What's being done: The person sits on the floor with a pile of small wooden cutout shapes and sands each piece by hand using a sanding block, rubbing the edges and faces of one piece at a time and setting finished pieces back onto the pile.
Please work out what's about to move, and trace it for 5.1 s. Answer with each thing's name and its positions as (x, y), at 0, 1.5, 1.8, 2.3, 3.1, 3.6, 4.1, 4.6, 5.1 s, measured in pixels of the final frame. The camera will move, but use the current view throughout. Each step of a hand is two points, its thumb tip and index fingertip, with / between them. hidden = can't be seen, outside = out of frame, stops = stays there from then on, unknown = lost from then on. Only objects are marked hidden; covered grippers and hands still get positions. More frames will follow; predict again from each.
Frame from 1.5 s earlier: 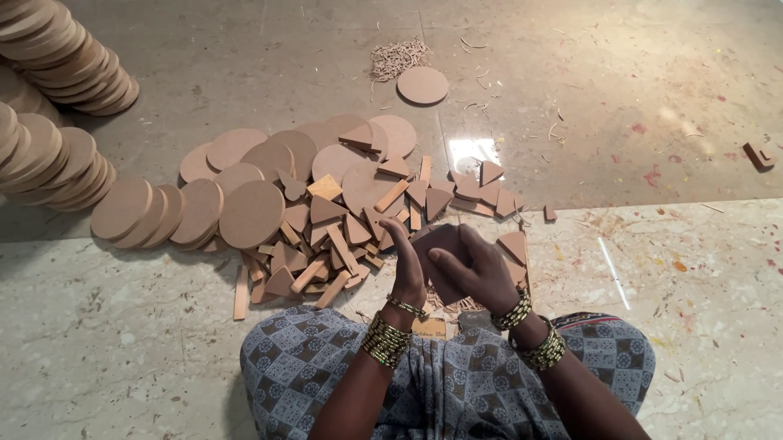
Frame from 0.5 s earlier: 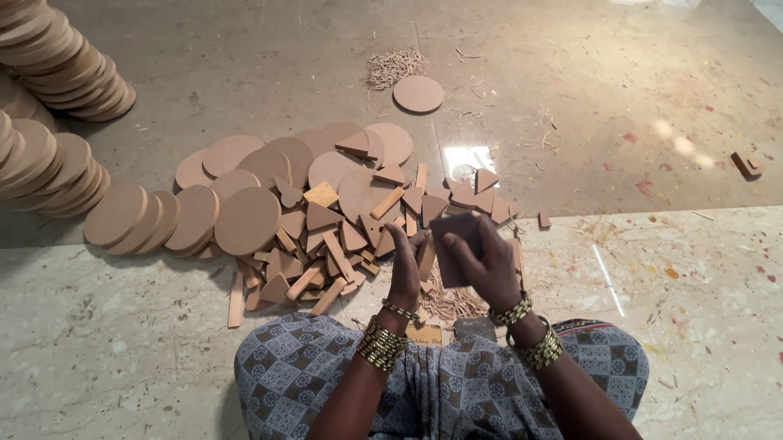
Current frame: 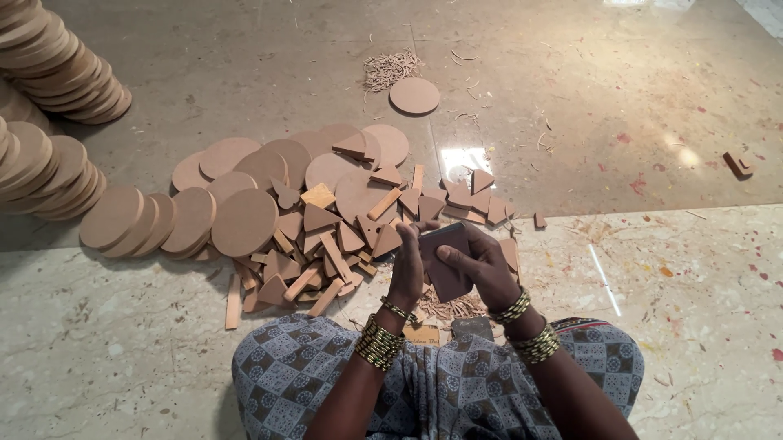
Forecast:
dark sanding block: (445, 259) (504, 301) (500, 278) (472, 305) (430, 318) (388, 336) (299, 278) (397, 246) (445, 283)
wooden triangle cutout: hidden (448, 290) (446, 286) (429, 288) (411, 311) (386, 328) (307, 277) (268, 251) (268, 251)
wooden triangle cutout: hidden hidden hidden hidden hidden (431, 279) (431, 279) (436, 270) (442, 262)
left hand: (394, 228)/(436, 230) (467, 267)/(482, 271) (454, 259)/(470, 268) (401, 270)/(433, 269) (384, 285)/(422, 278) (346, 301)/(393, 306) (253, 268)/(280, 263) (365, 240)/(384, 248) (405, 262)/(420, 266)
right hand: (447, 251)/(441, 234) (500, 293)/(502, 278) (490, 272)/(491, 257) (466, 293)/(478, 286) (425, 310)/(436, 295) (380, 323)/(383, 304) (285, 255)/(290, 251) (380, 219)/(393, 225) (427, 258)/(442, 259)

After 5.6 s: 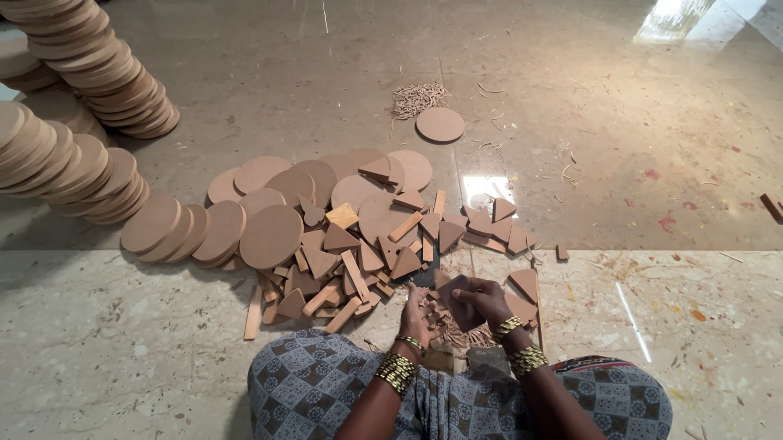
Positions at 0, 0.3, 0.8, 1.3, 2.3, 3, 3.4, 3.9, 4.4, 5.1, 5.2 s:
dark sanding block: (461, 302) (471, 313) (464, 282) (464, 264) (460, 260) (464, 266) (453, 277) (452, 274) (453, 270) (468, 265) (488, 252)
wooden triangle cutout: (455, 291) (434, 304) (438, 306) (439, 284) (432, 270) (431, 273) (442, 263) (428, 279) (432, 278) (437, 277) (441, 269)
left hand: (407, 275)/(428, 284) (419, 268)/(471, 291) (413, 262)/(460, 280) (402, 249)/(449, 250) (393, 237)/(443, 238) (419, 244)/(439, 239) (426, 247)/(457, 242) (419, 250)/(447, 249) (405, 246)/(445, 251) (414, 236)/(461, 250) (406, 236)/(442, 244)
right hand: (442, 282)/(443, 280) (452, 308)/(449, 299) (450, 276)/(451, 262) (454, 248)/(464, 248) (456, 246)/(464, 238) (459, 252)/(471, 242) (451, 262)/(461, 251) (447, 268)/(457, 253) (451, 260)/(468, 252) (472, 265)/(473, 256) (495, 243)/(494, 232)

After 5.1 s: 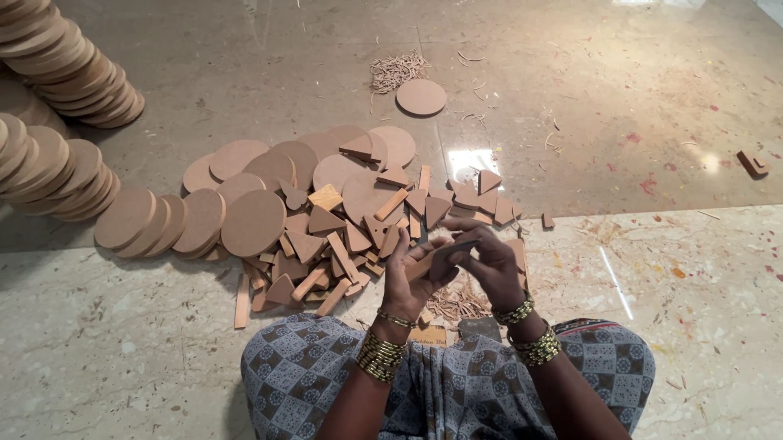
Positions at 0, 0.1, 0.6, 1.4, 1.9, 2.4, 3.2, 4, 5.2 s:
dark sanding block: (450, 257) (470, 242) (463, 240) (464, 246) (466, 246) (455, 258) (448, 256) (448, 253) (458, 234)
left hand: (397, 229)/(444, 240) (389, 230)/(425, 234) (384, 232)/(407, 224) (384, 228)/(413, 226) (380, 230)/(410, 227) (386, 230)/(418, 227) (386, 230)/(420, 226) (380, 232)/(422, 225) (415, 240)/(412, 228)
right hand: (454, 257)/(455, 247) (476, 233)/(474, 222) (459, 231)/(465, 225) (460, 235)/(467, 226) (462, 232)/(473, 226) (449, 245)/(456, 233) (448, 245)/(461, 212) (444, 244)/(452, 216) (451, 227)/(473, 207)

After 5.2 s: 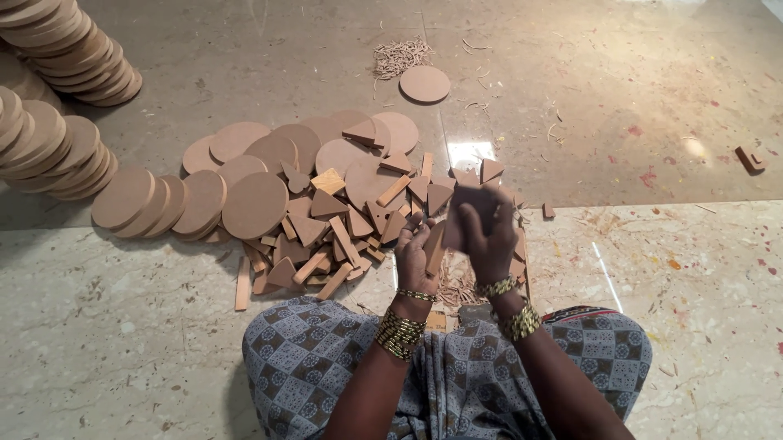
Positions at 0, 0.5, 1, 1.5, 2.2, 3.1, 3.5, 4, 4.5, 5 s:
dark sanding block: (470, 218) (471, 214) (456, 214) (485, 179) (473, 201) (488, 222) (477, 213) (478, 210) (491, 194) (487, 223)
wooden triangle cutout: (434, 247) (436, 240) (428, 237) (433, 242) (434, 241) (436, 235) (447, 243) (452, 246) (455, 243) (449, 227)
left hand: (424, 224)/(420, 212) (422, 219)/(418, 206) (414, 218)/(410, 206) (422, 220)/(420, 205) (423, 214)/(422, 202) (422, 213)/(442, 218) (434, 213)/(455, 226) (432, 212)/(450, 231) (436, 215)/(453, 229) (432, 204)/(461, 214)
right hand: (463, 210)/(485, 191) (467, 203)/(491, 187) (456, 205)/(475, 189) (490, 161)/(515, 147) (464, 200)/(499, 182) (479, 222)/(496, 206) (468, 215)/(481, 194) (469, 207)/(481, 186) (483, 190)/(495, 175) (481, 222)/(479, 208)

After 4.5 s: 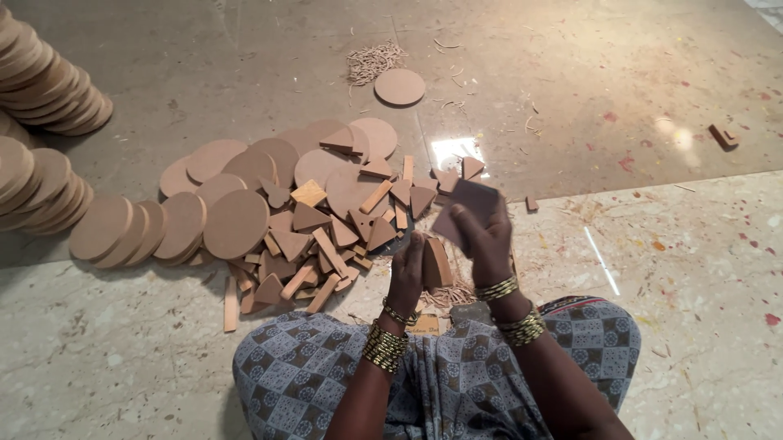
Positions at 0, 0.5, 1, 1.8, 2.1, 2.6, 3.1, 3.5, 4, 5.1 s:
dark sanding block: (466, 213) (465, 241) (473, 230) (474, 232) (444, 247) (457, 235) (444, 248) (462, 235) (458, 242) (455, 247)
wooden triangle cutout: (436, 263) (428, 248) (421, 246) (423, 247) (424, 263) (428, 259) (424, 265) (426, 260) (422, 261) (418, 246)
left hand: (414, 236)/(433, 248) (408, 227)/(439, 232) (374, 230)/(428, 217) (383, 234)/(432, 222) (395, 236)/(401, 219) (396, 239)/(432, 233) (396, 240)/(419, 227) (387, 240)/(441, 231) (379, 237)/(436, 232) (391, 236)/(424, 226)
right hand: (458, 209)/(470, 192) (459, 241)/(457, 225) (469, 222)/(475, 207) (473, 225)/(492, 197) (442, 242)/(454, 207) (449, 229)/(462, 197) (440, 245)/(450, 210) (458, 222)/(476, 190) (450, 241)/(462, 207) (450, 239)/(460, 214)

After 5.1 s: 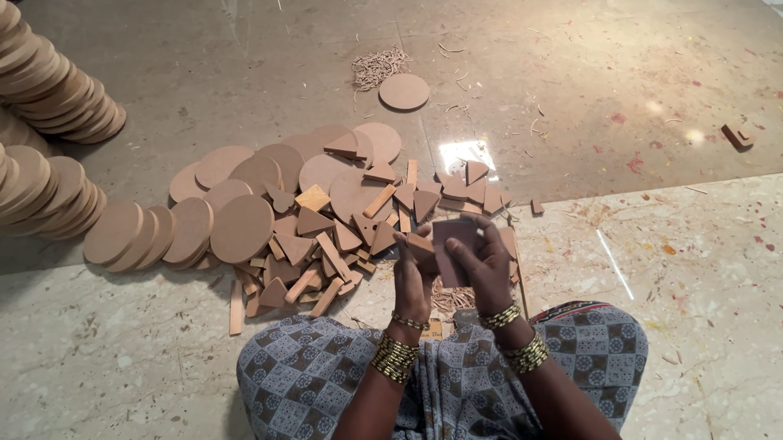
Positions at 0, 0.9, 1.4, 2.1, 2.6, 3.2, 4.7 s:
dark sanding block: (456, 251) (444, 246) (459, 231) (431, 257) (423, 245) (430, 246) (447, 231)
wooden triangle cutout: (420, 251) (426, 266) (407, 254) (400, 257) (396, 253) (404, 251) (418, 248)
left hand: (392, 240)/(426, 230) (421, 235)/(438, 248) (388, 232)/(412, 231) (375, 241)/(402, 223) (379, 239)/(398, 222) (394, 232)/(408, 221) (403, 224)/(426, 221)
right hand: (451, 243)/(462, 217) (440, 238)/(452, 203) (457, 229)/(472, 202) (427, 249)/(444, 226) (425, 232)/(430, 219) (430, 239)/(441, 217) (443, 225)/(458, 204)

